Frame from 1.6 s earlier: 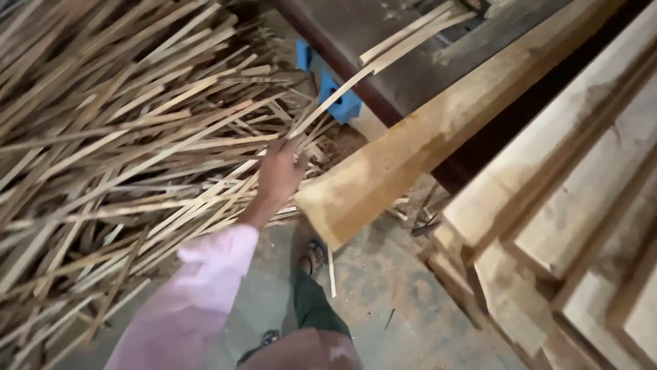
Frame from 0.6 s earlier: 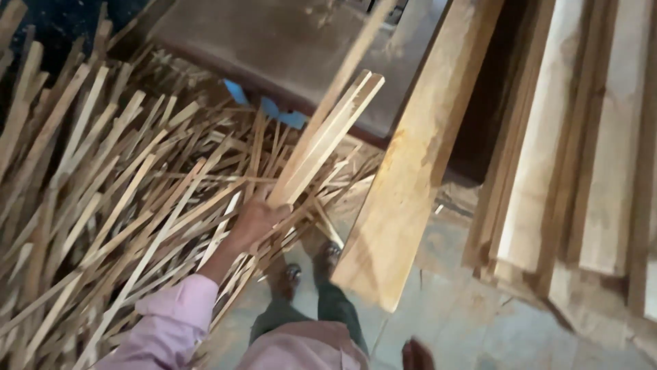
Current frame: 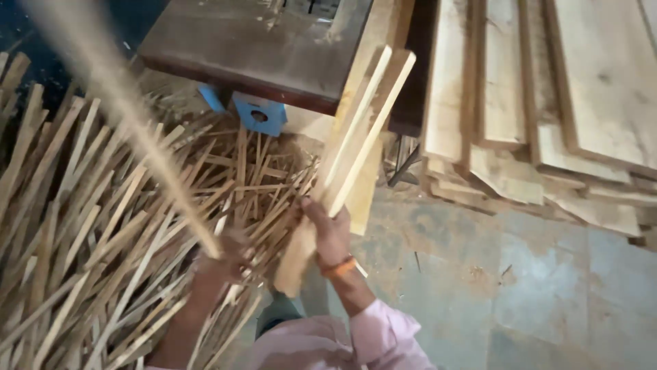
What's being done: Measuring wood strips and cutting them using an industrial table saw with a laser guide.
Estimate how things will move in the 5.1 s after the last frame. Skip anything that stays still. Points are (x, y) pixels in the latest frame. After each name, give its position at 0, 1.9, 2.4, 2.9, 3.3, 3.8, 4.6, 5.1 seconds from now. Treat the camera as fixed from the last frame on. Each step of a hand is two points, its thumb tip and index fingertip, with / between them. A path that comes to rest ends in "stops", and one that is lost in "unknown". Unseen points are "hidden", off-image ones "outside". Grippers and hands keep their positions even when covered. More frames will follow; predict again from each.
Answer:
thick wooden strip: (339, 159) outside outside outside outside outside outside outside
flat wooden strip: (359, 154) outside outside outside outside hidden hidden outside
left hand: (239, 251)/(240, 240) outside outside outside outside outside outside outside
right hand: (310, 201)/(309, 195) outside unknown

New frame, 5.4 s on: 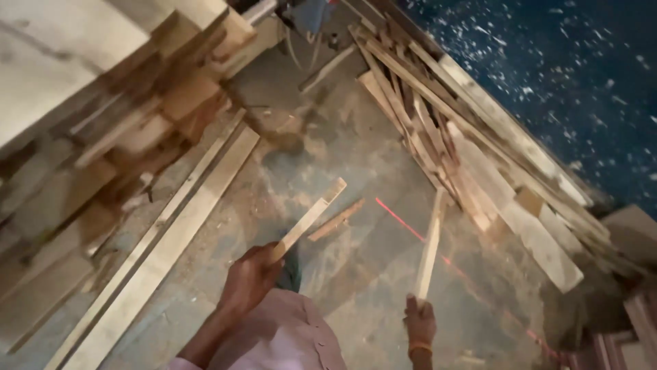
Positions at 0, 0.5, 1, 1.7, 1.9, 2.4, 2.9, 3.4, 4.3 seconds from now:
thick wooden strip: (275, 255) (295, 116) (284, 54) (250, 6) (248, 1) outside outside outside outside
flat wooden strip: (429, 255) (386, 81) outside outside stops
left hand: (278, 264)/(277, 245) (301, 117)/(295, 111) (293, 54)/(274, 55) outside/(245, 8) outside outside outside outside outside
right hand: (409, 297)/(410, 306) (386, 132)/(393, 140) (288, 2)/outside (193, 10)/outside (203, 10)/outside outside outside outside outside

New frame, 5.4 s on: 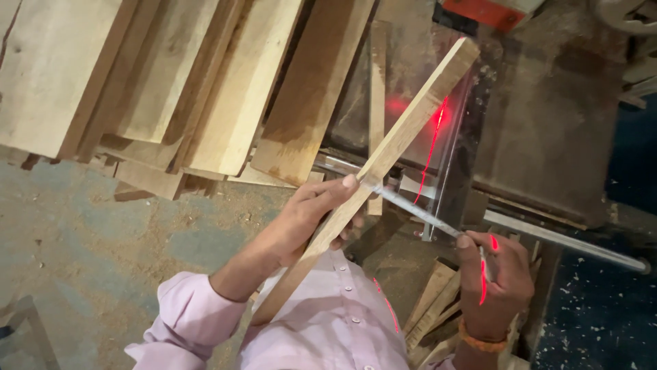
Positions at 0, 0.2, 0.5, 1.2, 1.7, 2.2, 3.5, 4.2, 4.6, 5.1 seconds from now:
thick wooden strip: (364, 183) (365, 189) (363, 192) (367, 207) (376, 208) (373, 190) (371, 149) (383, 146) stops
blue and white tape measure: (487, 267) (523, 263) (557, 227) (521, 159) (525, 160) (524, 160) (508, 228) stops
left hand: (349, 180)/(364, 206) (355, 180)/(371, 200) (355, 172)/(374, 197) (379, 189)/(389, 188) (384, 186)/(394, 186) (383, 163)/(399, 179) (369, 164)/(382, 160) (369, 159)/(385, 174) stops
right hand: (465, 238)/(474, 238) (507, 235)/(511, 238) (547, 208)/(572, 205) (506, 146)/(524, 144) (508, 160)/(536, 144) (512, 163)/(546, 148) (478, 204)/(484, 205) (487, 199)/(494, 199) (488, 200)/(497, 200) (484, 196)/(496, 198)

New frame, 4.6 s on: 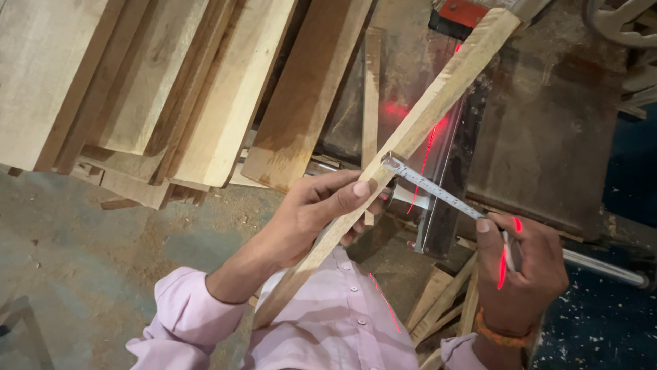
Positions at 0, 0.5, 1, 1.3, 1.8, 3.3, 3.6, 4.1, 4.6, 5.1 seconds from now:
thick wooden strip: (382, 171) (382, 172) (380, 184) (385, 178) (386, 180) (376, 191) (373, 199) (375, 196) (378, 188) (377, 188)
blue and white tape measure: (511, 253) (507, 250) (530, 256) (521, 263) (524, 265) (534, 266) (520, 262) (522, 264) (533, 264) (520, 261)
left hand: (362, 187)/(381, 196) (363, 189)/(384, 194) (378, 206)/(378, 161) (380, 210)/(379, 159) (380, 213)/(385, 157) (379, 215)/(384, 160) (374, 202)/(388, 168) (373, 205)/(391, 169) (381, 213)/(385, 160) (383, 218)/(385, 159)
right hand: (487, 225)/(496, 225) (484, 219)/(496, 222) (506, 223)/(516, 231) (494, 231)/(503, 234) (497, 233)/(506, 236) (508, 233)/(518, 235) (493, 234)/(504, 236) (495, 234)/(508, 237) (502, 229)/(509, 235) (495, 232)/(507, 233)

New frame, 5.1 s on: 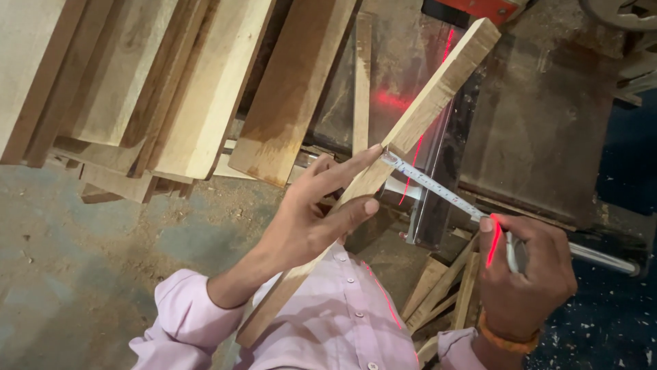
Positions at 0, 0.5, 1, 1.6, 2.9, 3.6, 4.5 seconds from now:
thick wooden strip: (370, 180) (373, 179) (361, 183) (391, 169) (379, 121) (380, 88) (380, 88)
blue and white tape measure: (514, 253) (516, 253) (553, 208) (508, 160) (515, 158) stops
left hand: (374, 210)/(376, 150) (377, 208)/(379, 150) (377, 191)/(376, 142) (413, 144)/(405, 117) (392, 107)/(384, 86) (446, 292)/(446, 285) (449, 314)/(448, 310)
right hand: (490, 224)/(502, 225) (490, 224)/(501, 225) (535, 182)/(544, 181) (490, 148)/(511, 145) (400, 251)/(407, 241) (415, 254)/(408, 248) (408, 257)/(410, 263)

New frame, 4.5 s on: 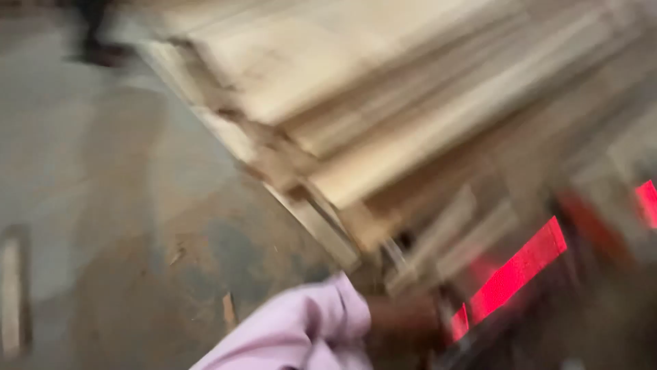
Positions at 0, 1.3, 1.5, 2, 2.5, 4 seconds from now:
left hand: (433, 317)/(431, 313) (355, 205)/(352, 174) (356, 205)/(351, 174) (351, 201)/(350, 175) (353, 203)/(349, 175) (359, 193)/(356, 176)
right hand: (390, 262)/(392, 269) (376, 236)/(378, 233) (374, 236)/(375, 236) (372, 233)/(376, 231) (370, 232)/(371, 240) (369, 233)/(371, 251)

